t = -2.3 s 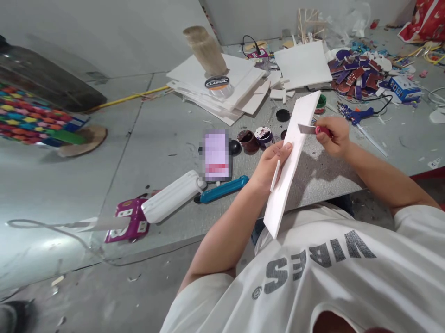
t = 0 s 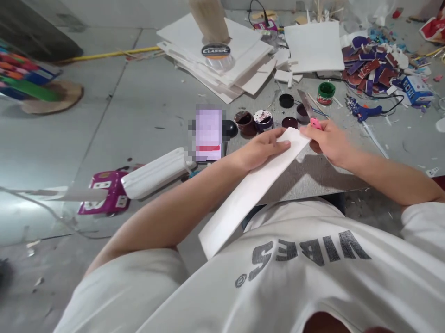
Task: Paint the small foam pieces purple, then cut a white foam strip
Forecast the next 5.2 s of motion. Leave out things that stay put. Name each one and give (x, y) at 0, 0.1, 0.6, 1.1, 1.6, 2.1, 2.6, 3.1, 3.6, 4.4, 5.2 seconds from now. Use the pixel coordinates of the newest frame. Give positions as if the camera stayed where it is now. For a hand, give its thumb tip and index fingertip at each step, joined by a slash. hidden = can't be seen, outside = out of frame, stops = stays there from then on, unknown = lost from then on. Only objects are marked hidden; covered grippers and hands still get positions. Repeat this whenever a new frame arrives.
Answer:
long white foam strip: (254, 188) (256, 187) (233, 200) (227, 197) (236, 201) (243, 198) stops
pink-handled utility knife: (313, 118) (308, 116) (307, 129) (304, 140) (305, 142) (303, 146) (298, 159) (299, 159) (299, 154) (297, 159) (293, 181)
left hand: (294, 147)/(297, 139) (295, 141)/(297, 137) (290, 144)/(294, 139) (289, 143)/(292, 145) (291, 139)/(292, 139) (290, 138)/(290, 135) (287, 137)/(288, 132) (287, 136)/(287, 133) (294, 141)/(293, 139) (291, 137)/(291, 134) (282, 142)/(289, 131)
right hand: (292, 121)/(316, 138) (302, 117)/(310, 135) (309, 124)/(304, 139) (298, 131)/(300, 140) (299, 133)/(301, 143) (297, 139)/(300, 151) (292, 155)/(295, 164) (290, 155)/(296, 164) (292, 151)/(297, 161) (288, 156)/(294, 164) (286, 184)/(294, 191)

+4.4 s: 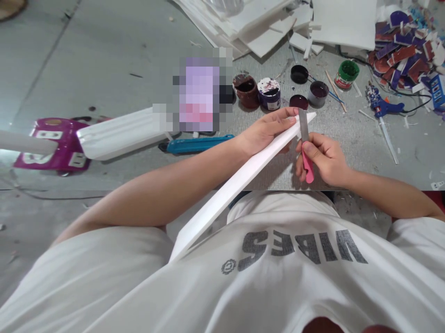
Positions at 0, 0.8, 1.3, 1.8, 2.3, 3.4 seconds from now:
long white foam strip: (236, 183) (233, 182) (252, 166) (272, 133) (292, 118) (304, 124)
pink-handled utility knife: (305, 147) (296, 172) (325, 129) (342, 112) (350, 114) (358, 111)
left hand: (302, 120)/(301, 117) (290, 124)/(299, 113) (288, 135)/(302, 115) (291, 99)/(307, 127) (288, 107)/(304, 128) (296, 124)/(299, 126)
right hand: (297, 142)/(299, 153) (289, 175)/(294, 183) (309, 117)/(320, 132) (329, 99)/(336, 109) (352, 89)/(349, 103) (360, 80)/(354, 103)

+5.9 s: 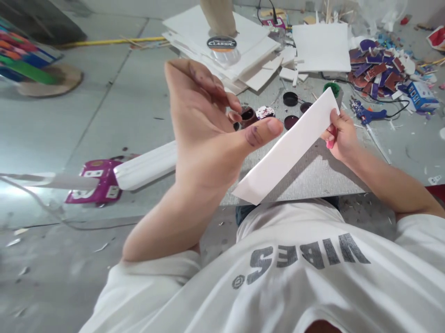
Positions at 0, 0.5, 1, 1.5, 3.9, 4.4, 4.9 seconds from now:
long white foam strip: (289, 150) (287, 152) (290, 151) (296, 148) (283, 153) (275, 172) (272, 176)
pink-handled utility knife: (334, 131) (332, 137) (335, 133) (339, 117) (330, 103) (316, 125) (312, 132)
right hand: (329, 104)/(330, 118) (328, 106)/(328, 119) (329, 106)/(330, 120) (328, 103)/(333, 118) (326, 103)/(323, 109) (315, 129)/(309, 127) (309, 141)/(304, 134)

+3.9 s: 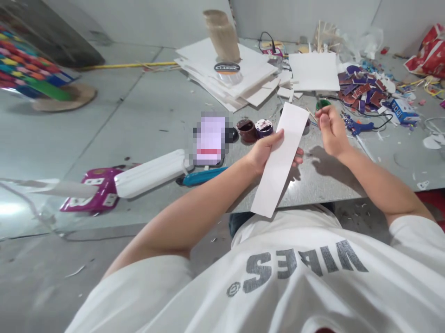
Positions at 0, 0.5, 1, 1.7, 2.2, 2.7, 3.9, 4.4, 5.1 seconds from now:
long white foam strip: (280, 160) (272, 178) (269, 181) (270, 180) (274, 182) (276, 183) (273, 182) (274, 186) (272, 192)
pink-handled utility knife: (321, 115) (310, 134) (306, 140) (304, 146) (305, 148) (307, 146) (310, 146) (316, 154) (314, 156)
left hand: (284, 129)/(301, 140) (292, 132)/(290, 141) (293, 138)/(292, 139) (292, 142)/(285, 143) (296, 148)/(292, 143) (301, 150)/(293, 144) (302, 155)/(295, 146) (305, 171)/(301, 157) (308, 181)/(306, 165)
right hand: (317, 115)/(315, 120) (309, 138)/(303, 137) (304, 148)/(299, 142) (301, 155)/(295, 145) (301, 157)/(294, 145) (304, 156)/(298, 147) (310, 158)/(302, 147) (312, 164)/(302, 154) (312, 168)/(304, 160)

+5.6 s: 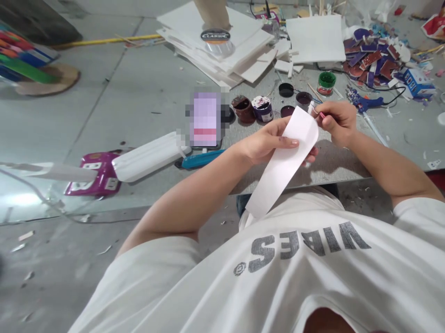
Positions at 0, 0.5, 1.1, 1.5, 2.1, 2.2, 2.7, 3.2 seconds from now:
long white foam strip: (283, 162) (279, 157) (274, 158) (276, 156) (277, 157) (276, 157) (274, 160) (275, 165)
pink-handled utility knife: (321, 115) (313, 126) (310, 130) (309, 130) (310, 126) (311, 126) (313, 126) (315, 131)
left hand: (302, 146)/(310, 135) (295, 133)/(302, 127) (295, 140)/(295, 131) (300, 140)/(298, 133) (304, 139)/(298, 138) (305, 140)/(298, 139) (306, 150)/(302, 143) (312, 162)/(307, 152)
right hand: (322, 124)/(308, 121) (312, 136)/(304, 128) (307, 142)/(300, 131) (305, 141)/(298, 131) (306, 137)/(298, 127) (306, 137)/(299, 127) (314, 137)/(303, 128) (316, 140)/(303, 134)

